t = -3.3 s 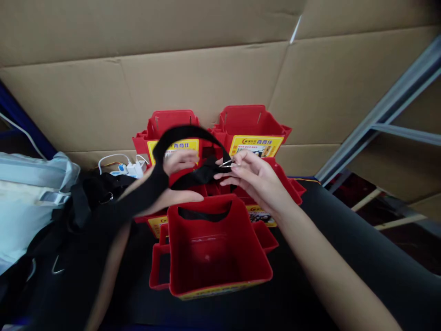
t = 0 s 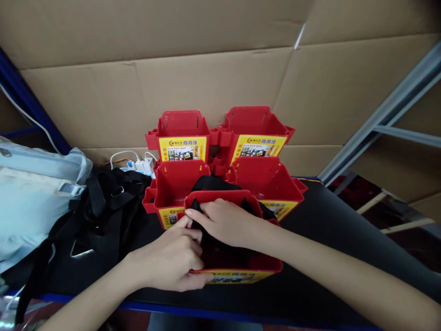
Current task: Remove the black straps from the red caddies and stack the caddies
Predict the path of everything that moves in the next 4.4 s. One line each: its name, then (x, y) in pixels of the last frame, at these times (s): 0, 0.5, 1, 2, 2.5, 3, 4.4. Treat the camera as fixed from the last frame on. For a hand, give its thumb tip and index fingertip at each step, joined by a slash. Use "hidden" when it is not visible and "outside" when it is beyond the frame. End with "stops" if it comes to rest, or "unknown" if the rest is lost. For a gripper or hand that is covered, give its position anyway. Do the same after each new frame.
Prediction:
red plastic caddy with yellow label: (231, 241) (233, 237) (232, 239) (217, 251) (216, 248) (217, 249) (347, 138)
black strap with metal hooks: (217, 195) (223, 193) (231, 190) (224, 245) (253, 223) (277, 241) (321, 236)
left hand: (210, 277)/(186, 273) (217, 279)/(193, 272) (211, 280)/(191, 273) (179, 294)/(170, 291) (188, 292)/(168, 287) (186, 290)/(168, 286) (305, 170)/(250, 157)

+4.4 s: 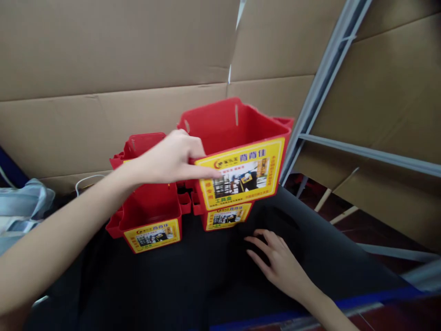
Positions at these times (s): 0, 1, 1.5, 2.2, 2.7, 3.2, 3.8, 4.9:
red plastic caddy with yellow label: (236, 154) (231, 173) stops
black strap with metal hooks: (269, 230) (233, 264) outside (72, 212) stops
red plastic caddy with yellow label: (148, 219) (148, 219) (148, 219) (148, 211) (149, 209) (153, 210) (151, 210) (150, 213)
left hand: (216, 179)/(182, 173) (235, 286)/(238, 219) (44, 190)/(49, 185) (124, 213)/(125, 197) (131, 213)/(132, 202) (140, 221)/(139, 209) (141, 220)/(139, 207) (173, 272)/(189, 250)
right hand: (252, 251)/(246, 241) (238, 259)/(224, 245) (131, 257)/(110, 234) (171, 223)/(155, 216) (172, 222)/(155, 212) (215, 212)/(206, 202) (210, 212)/(202, 199) (191, 251)/(179, 235)

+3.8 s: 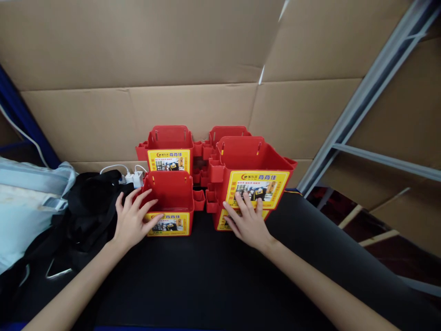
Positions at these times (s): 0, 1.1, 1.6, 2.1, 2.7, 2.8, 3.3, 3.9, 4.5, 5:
black strap with metal hooks: (93, 198) (93, 198) (93, 198) (93, 198) (93, 198) (93, 198) (93, 198) (93, 198) (102, 197) (106, 197)
left hand: (159, 212)/(157, 200) (186, 269)/(203, 250) stops
right hand: (228, 215)/(221, 200) (205, 251)/(194, 233) unknown

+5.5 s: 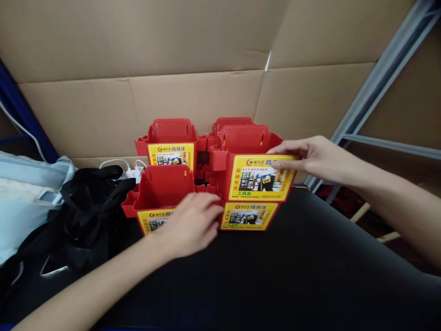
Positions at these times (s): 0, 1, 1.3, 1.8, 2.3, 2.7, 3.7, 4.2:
red plastic caddy with yellow label: (255, 165) (219, 245) (197, 242) stops
black strap with metal hooks: (95, 198) (98, 188) (98, 181) (148, 101) (167, 109) (187, 157) (219, 134) (266, 166)
left hand: (207, 214)/(216, 202) (132, 180)/(125, 176) (120, 152)/(112, 161) (153, 130)/(141, 139) (70, 124)/(53, 141) (161, 158)/(152, 166) (144, 149)/(134, 158) (208, 155)/(216, 156)
right hand: (270, 164)/(264, 157) (248, 285)/(229, 273) (222, 270)/(204, 259) (182, 113)/(186, 120) (254, 130)/(255, 141) (240, 198)/(206, 176) (274, 149)/(272, 160) unknown

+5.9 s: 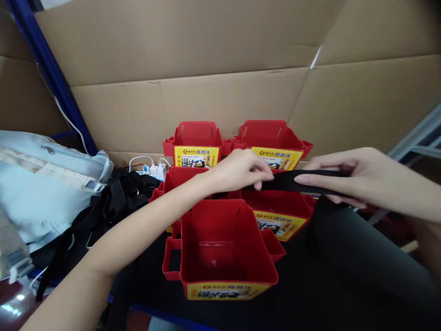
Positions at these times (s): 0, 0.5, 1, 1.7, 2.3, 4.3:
red plastic caddy with yellow label: (225, 250) (225, 250) (225, 250) (213, 256) (210, 257) (233, 254)
black strap with metal hooks: (286, 181) (297, 170) (283, 181) (228, 193) (228, 193) hidden
left hand: (278, 180)/(277, 177) (233, 161)/(219, 164) (227, 162)/(225, 159) (214, 216)/(214, 210) (214, 217)/(213, 213) unknown
right hand: (295, 177)/(297, 181) (392, 180)/(383, 192) unknown

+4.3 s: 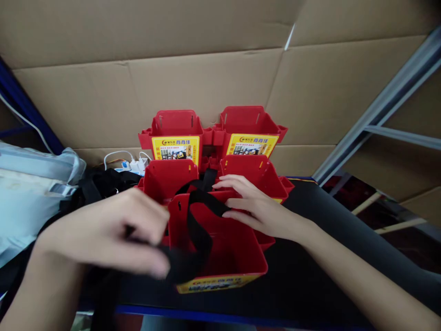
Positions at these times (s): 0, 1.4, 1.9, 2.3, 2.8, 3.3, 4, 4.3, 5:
red plastic caddy with yellow label: (217, 241) (213, 238) (213, 238) (213, 238) (207, 239) (207, 237) (211, 239) (212, 240) (217, 238)
black strap with metal hooks: hidden (206, 230) (196, 227) (194, 206) (192, 198) (194, 192) (194, 192) (195, 193) (210, 226)
right hand: (227, 214)/(225, 213) (228, 242)/(226, 235) (174, 203)/(174, 193) (201, 210)/(211, 225) (199, 214)/(205, 225) (191, 210)/(197, 215) (191, 213)/(192, 217) (186, 211)/(190, 213) (209, 191)/(200, 189)

